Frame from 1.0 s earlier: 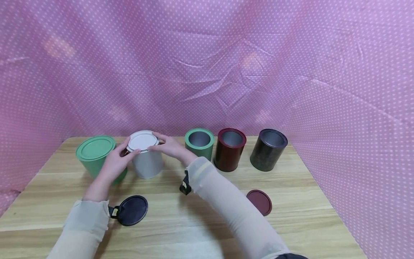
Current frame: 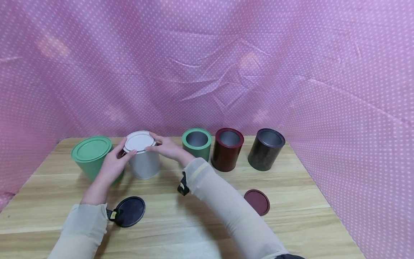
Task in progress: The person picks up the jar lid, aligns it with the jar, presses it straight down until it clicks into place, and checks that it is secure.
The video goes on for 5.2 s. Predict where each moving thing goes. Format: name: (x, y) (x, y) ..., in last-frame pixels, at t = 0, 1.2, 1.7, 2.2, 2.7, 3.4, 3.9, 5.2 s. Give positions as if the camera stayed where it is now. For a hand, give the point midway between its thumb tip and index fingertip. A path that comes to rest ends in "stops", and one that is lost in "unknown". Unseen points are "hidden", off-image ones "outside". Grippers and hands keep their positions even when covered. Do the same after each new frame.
right hand: (145, 139) (144, 141) (144, 140) (144, 139) (150, 143) (176, 166) (202, 182) (229, 195)

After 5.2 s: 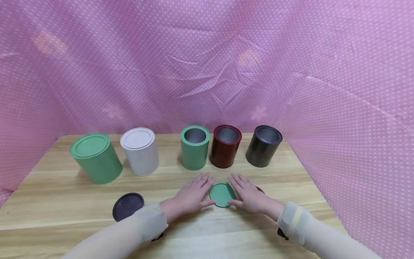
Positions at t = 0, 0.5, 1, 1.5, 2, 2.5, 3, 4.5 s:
small green jar lid: (222, 195) (222, 195) (222, 195) (225, 197) (225, 197) (224, 197) (224, 197) (219, 180)
right hand: (225, 189) (224, 191) (224, 192) (227, 194) (228, 195) (227, 195) (226, 196) (222, 179)

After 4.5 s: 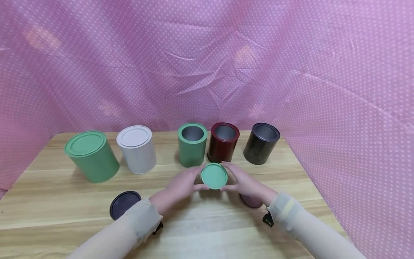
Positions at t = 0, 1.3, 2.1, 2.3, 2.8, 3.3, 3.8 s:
small green jar lid: (214, 176) (196, 148) (194, 135) (193, 133) (194, 128) stops
left hand: (206, 176) (185, 147) (184, 135) (183, 132) stops
right hand: (218, 176) (200, 148) (198, 136) (198, 133) (197, 128) stops

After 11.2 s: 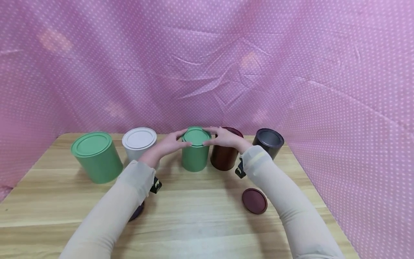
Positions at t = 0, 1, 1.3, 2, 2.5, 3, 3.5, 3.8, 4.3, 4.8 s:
left hand: (187, 135) (197, 132) (206, 134) (235, 165) (239, 174) (244, 188) (243, 194) (244, 195) unknown
right hand: (199, 135) (215, 131) (225, 134) (251, 157) (255, 175) unknown

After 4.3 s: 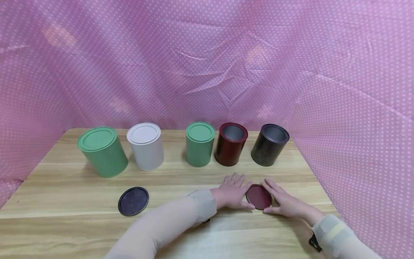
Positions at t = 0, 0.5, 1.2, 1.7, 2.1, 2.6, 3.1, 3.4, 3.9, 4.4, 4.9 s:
dark red jar lid: (259, 197) (259, 197) (259, 198) (258, 197) (259, 196) (258, 192) (257, 188) (256, 184) (254, 176) (251, 167) (248, 157)
right hand: (259, 196) (261, 197) (260, 198) (259, 198) (260, 196) (259, 193) (258, 188) (258, 185) (256, 177) (255, 169) (252, 158)

